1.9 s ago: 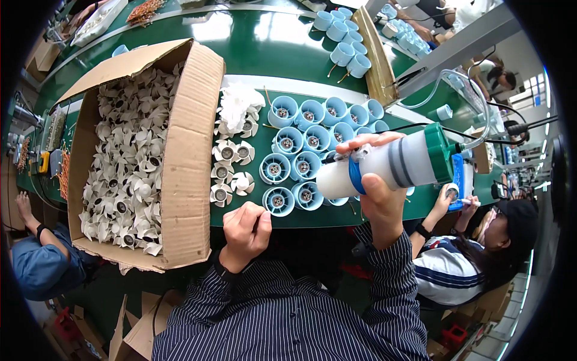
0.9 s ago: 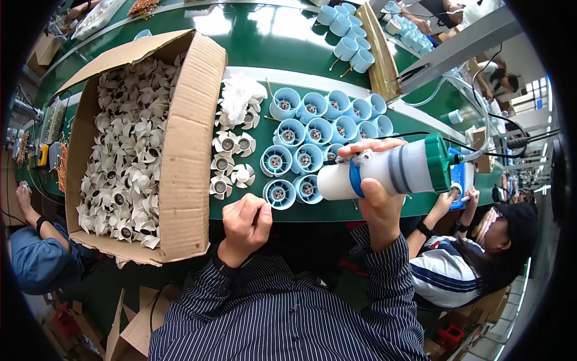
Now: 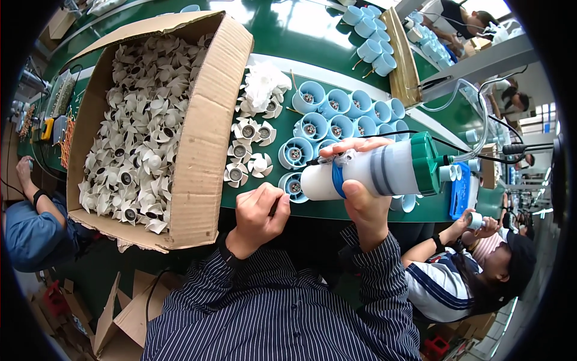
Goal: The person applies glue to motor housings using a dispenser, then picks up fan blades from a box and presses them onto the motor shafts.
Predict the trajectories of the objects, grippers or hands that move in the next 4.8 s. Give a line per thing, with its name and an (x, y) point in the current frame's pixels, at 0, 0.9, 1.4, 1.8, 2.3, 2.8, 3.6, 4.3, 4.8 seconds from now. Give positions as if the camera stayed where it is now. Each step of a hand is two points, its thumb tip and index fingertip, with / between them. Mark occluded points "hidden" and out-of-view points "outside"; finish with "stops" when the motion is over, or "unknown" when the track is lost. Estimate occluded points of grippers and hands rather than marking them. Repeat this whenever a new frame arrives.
white glue dispenser with green cap: (373, 171) (371, 129) (372, 129) (391, 103) (380, 99) (398, 90) (371, 59) (436, 78) (478, 155)
right hand: (341, 185)/(360, 144) (339, 135)/(356, 104) (344, 134)/(360, 103) (364, 101)/(379, 80) (352, 99)/(368, 80) (372, 85)/(386, 66) (343, 57)/(358, 45) (410, 64)/(418, 52) (463, 155)/(468, 144)

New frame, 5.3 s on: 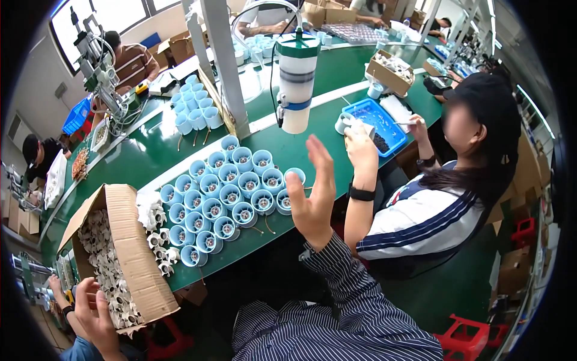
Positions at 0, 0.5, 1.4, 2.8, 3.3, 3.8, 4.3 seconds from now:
left hand: (98, 292)/(93, 284) (110, 266)/(98, 253) (109, 258)/(98, 243) (105, 258)/(99, 248) (115, 264)/(105, 251) (114, 263)/(101, 254) (103, 267)/(93, 255)
right hand: (293, 170)/(318, 140) (265, 256)/(267, 256) (255, 269)/(257, 268) (258, 265)/(258, 270) (258, 264)/(259, 263) (256, 269)/(257, 268) (253, 276)/(254, 274)

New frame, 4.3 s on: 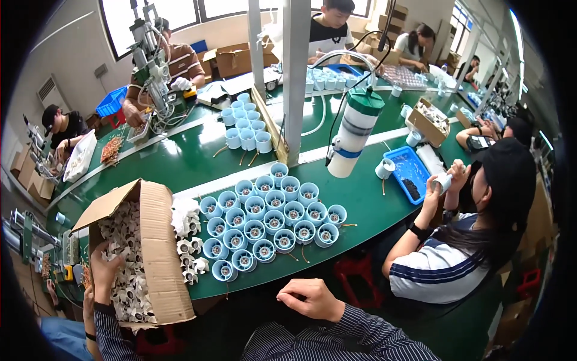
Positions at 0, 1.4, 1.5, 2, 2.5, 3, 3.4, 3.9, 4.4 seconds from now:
bunch of white fan blades: (114, 252) (119, 258) (127, 256) (132, 258) (132, 257) (129, 252) (125, 248) (113, 248) (226, 265)
left hand: (119, 257)/(111, 243) (126, 265)/(120, 249) (131, 266)/(124, 248) (138, 265)/(136, 245) (136, 262)/(134, 246) (136, 259)/(130, 244) (130, 256)/(124, 241) (116, 249)/(114, 238) (238, 258)/(240, 240)
right hand: (282, 298)/(283, 297) (288, 295)/(287, 298) (288, 293)/(287, 295) (293, 293)/(292, 298) (285, 298)/(284, 300) (281, 302)/(280, 301) (288, 299)/(287, 299) (291, 296)/(290, 299) (264, 235)/(261, 227)

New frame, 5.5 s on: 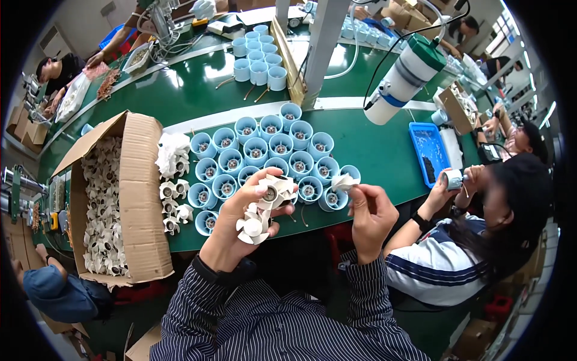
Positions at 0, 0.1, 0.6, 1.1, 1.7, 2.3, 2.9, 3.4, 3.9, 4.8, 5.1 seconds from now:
white glue dispenser with green cap: (404, 80) (404, 80) (404, 80) (404, 80) (404, 80) (404, 80) (404, 80) (404, 80) (404, 80) (404, 80) (415, 77)
bunch of white fan blades: (264, 208) (263, 208) (275, 214) (268, 215) (270, 209) (271, 209) (260, 178) (273, 210) (262, 215) (214, 193) (219, 192)
white fan blade: (343, 182) (363, 178) (351, 176) (328, 165) (325, 167) stops
white fan blade: hidden hidden hidden hidden hidden (291, 196) (337, 191) (335, 200) stops
left hand: (260, 187)/(278, 172) (259, 186)/(278, 172) (273, 191)/(297, 180) (262, 190)/(286, 178) (263, 182)/(291, 173) (262, 176)/(294, 173) (245, 158)/(271, 154) (268, 189)/(291, 186) (263, 200)/(276, 191) (203, 178)/(223, 170) (206, 179)/(227, 173)
right hand: (351, 191)/(353, 190) (370, 184)/(368, 187) (361, 173)/(363, 178) (342, 160)/(346, 162) (329, 167)/(335, 166) (310, 198)/(313, 193) (351, 197)/(352, 191) (346, 194)/(351, 197) (343, 195)/(348, 195) (342, 183)/(356, 177) (402, 93)/(411, 90)

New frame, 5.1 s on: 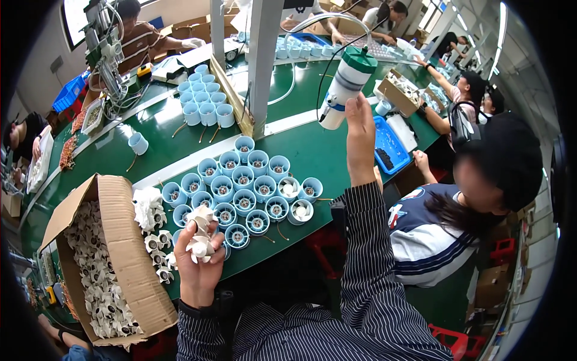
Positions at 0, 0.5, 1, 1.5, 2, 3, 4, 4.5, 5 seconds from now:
white glue dispenser with green cap: (347, 88) (323, 114) (336, 146) (337, 149) (340, 147) (322, 95) stops
bunch of white fan blades: (201, 233) (199, 236) (202, 242) (202, 242) (202, 242) (259, 263) (278, 272) (268, 265) (266, 264)
white fan blade: hidden hidden hidden hidden hidden (274, 229) (312, 188) (310, 190) (310, 192)
left hand: (186, 223)/(203, 214) (185, 226)/(200, 212) (189, 234)/(201, 214) (189, 233)/(200, 213) (190, 232)/(201, 216) (261, 250)/(265, 228) (275, 254)/(290, 259) (270, 248)/(278, 250) (266, 247)/(275, 248)
right hand: (341, 102)/(349, 96) (305, 128)/(301, 103) (318, 160)/(323, 138) (318, 163)/(325, 141) (320, 158)/(328, 133) (290, 236)/(292, 232) (322, 186)/(323, 187) (315, 187)/(322, 186) (315, 187)/(318, 185)

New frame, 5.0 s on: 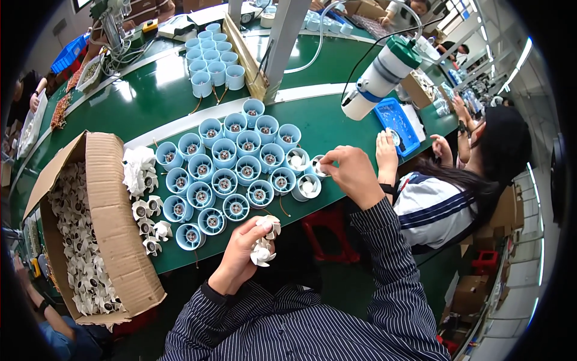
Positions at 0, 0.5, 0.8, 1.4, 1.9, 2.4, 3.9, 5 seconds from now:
bunch of white fan blades: (265, 241) (266, 240) (266, 240) (262, 242) (265, 242) (263, 242) (274, 240) (290, 239)
white fan blade: (298, 160) (298, 160) (298, 160) (304, 162) (331, 132) hidden (335, 109) hidden
white fan blade: (308, 188) (308, 188) (308, 188) (309, 186) (335, 153) (344, 141) (334, 126) (334, 126)
white fan blade: (321, 167) (322, 166) hidden hidden hidden hidden (348, 122) (348, 122)
white fan blade: hidden hidden hidden hidden hidden hidden (280, 220) (304, 175)
light blue motor housing: (297, 161) (297, 161) (297, 161) (300, 163) (325, 135) (337, 127) (330, 112) (330, 112)
light blue motor housing: (307, 188) (307, 188) (307, 188) (305, 187) (328, 156) (338, 146) (329, 130) (329, 130)
light blue motor housing: (318, 167) (319, 166) (317, 170) hidden hidden hidden (345, 125) (345, 125)
left hand: (267, 222)/(275, 223) (269, 224)/(277, 226) (268, 224)/(276, 226) (266, 225)/(274, 227) (268, 226)/(276, 227) (268, 227)/(276, 228) (270, 212)/(284, 221) (292, 221)/(299, 217)
right hand: (325, 163)/(328, 162) (325, 165)/(330, 165) (322, 167)/(327, 166) (316, 174)/(314, 168) (338, 143)/(337, 138) (351, 133)/(351, 128) (294, 226)/(291, 214) (313, 166)/(317, 169)

